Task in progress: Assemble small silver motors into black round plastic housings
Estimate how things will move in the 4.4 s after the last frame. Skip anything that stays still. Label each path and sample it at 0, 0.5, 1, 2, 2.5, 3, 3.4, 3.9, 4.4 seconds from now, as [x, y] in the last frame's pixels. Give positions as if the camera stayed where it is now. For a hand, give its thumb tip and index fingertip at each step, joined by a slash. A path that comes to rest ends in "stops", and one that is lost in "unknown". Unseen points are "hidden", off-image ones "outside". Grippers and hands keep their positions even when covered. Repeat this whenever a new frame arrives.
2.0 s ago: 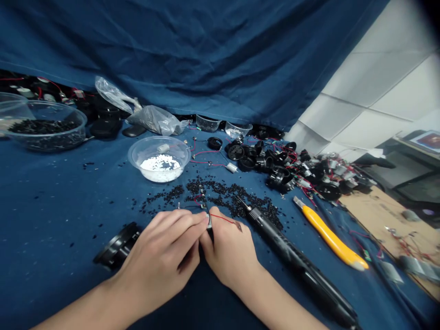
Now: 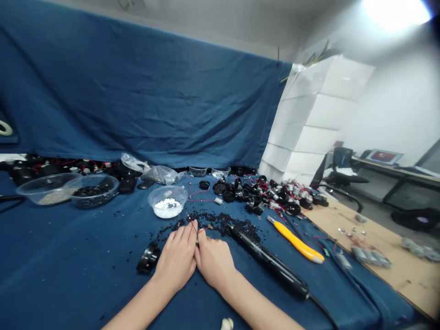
small silver motor with red and black wires: [197, 241] [196, 241] [197, 244] hidden hidden hidden [214, 221] [211, 218] [215, 224]
left hand: [190, 247]/[197, 223] [187, 249]/[194, 227] [189, 250]/[195, 230] [199, 250]/[198, 239] [202, 254]/[198, 240] [202, 254]/[199, 243] [200, 225]/[200, 219] [202, 228]/[205, 233] [203, 236]/[207, 237]

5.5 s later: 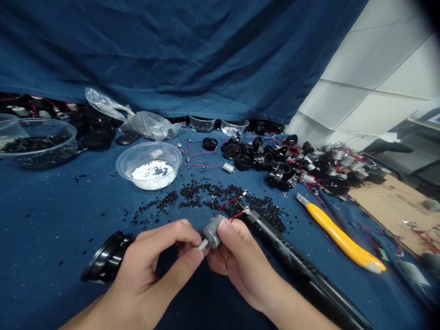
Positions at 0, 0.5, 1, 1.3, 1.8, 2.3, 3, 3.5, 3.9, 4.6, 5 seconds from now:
small silver motor with red and black wires: [214, 231] [217, 216] [225, 220] [217, 223] [206, 231] [174, 253] [159, 234] [165, 242] [151, 241] [158, 248] [160, 248]
black round plastic housing: [108, 258] [123, 253] [139, 248] [148, 246] stops
yellow utility knife: [340, 236] [340, 236] [340, 236] [340, 236] [340, 236] [340, 236] [324, 225] [370, 232] [208, 268] [197, 275] [197, 275]
right hand: [218, 217]/[208, 254] [219, 205]/[211, 235] [231, 202]/[219, 238] [227, 210]/[201, 235] [218, 220]/[183, 240] [270, 261]/[208, 294] [328, 235]/[327, 224] [348, 225]/[345, 214] [204, 288]/[203, 243] [189, 299]/[201, 252] [183, 303]/[200, 251]

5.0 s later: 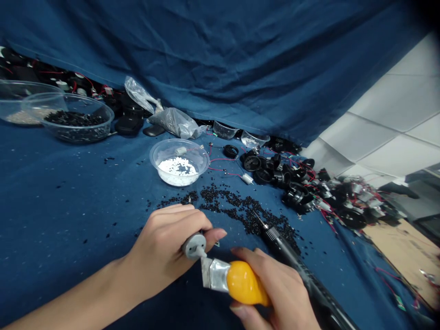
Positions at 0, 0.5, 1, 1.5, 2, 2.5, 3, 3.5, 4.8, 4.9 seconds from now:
small silver motor with red and black wires: [195, 246] [195, 244] [197, 255] [198, 257] [198, 256] [197, 255] [201, 264] [174, 204] [256, 214] [265, 212]
yellow utility knife: [244, 282] [243, 280] [252, 260] [241, 298] [244, 290] [245, 288] [254, 264] [252, 235] [236, 224] [236, 224]
left hand: [218, 232]/[208, 243] [215, 233]/[205, 245] [219, 235]/[205, 254] [220, 238]/[210, 252] [219, 240]/[207, 254] [217, 240]/[207, 254] [217, 237]/[203, 257] [202, 198]/[190, 216] [205, 240]/[215, 201] [197, 256]/[211, 210]
right hand: [234, 310]/[238, 258] [235, 303]/[234, 258] [251, 264]/[246, 242] outside/[232, 277] outside/[234, 273] [235, 323]/[232, 275] [241, 284]/[237, 251] [250, 243]/[249, 219] [268, 211]/[248, 212] [277, 211]/[253, 207]

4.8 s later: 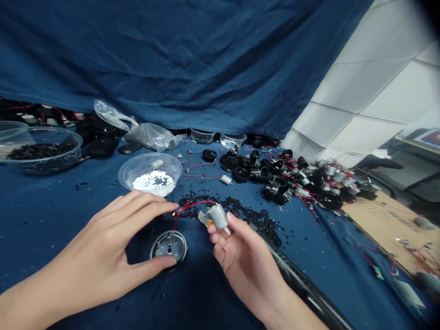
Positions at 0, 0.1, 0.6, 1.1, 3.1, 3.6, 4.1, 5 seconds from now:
small silver motor with red and black wires: [218, 217] [224, 213] [226, 226] [197, 256] [204, 267] [201, 252] [199, 252] [195, 252]
black round plastic housing: [169, 249] [169, 249] [168, 236] [189, 260] [194, 265] [197, 252] [194, 253] [191, 255]
left hand: [171, 252]/[177, 212] [170, 269]/[181, 220] [172, 214]/[186, 223] [177, 222]/[199, 250] outside/[198, 251] [201, 301]/[192, 242] [193, 291]/[185, 247] [190, 278]/[183, 245]
right hand: [226, 212]/[213, 216] [232, 212]/[215, 211] [226, 237]/[220, 217] [182, 279]/[194, 248] [191, 293]/[201, 255] [195, 265]/[198, 242] unknown

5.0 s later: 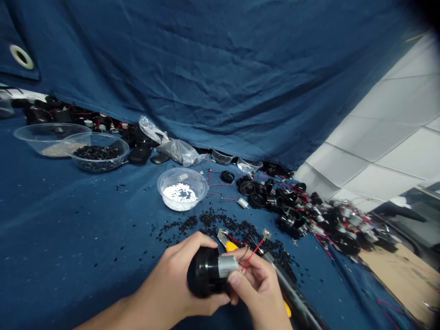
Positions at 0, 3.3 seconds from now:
left hand: [217, 293]/[217, 258] [198, 223]/[198, 230]

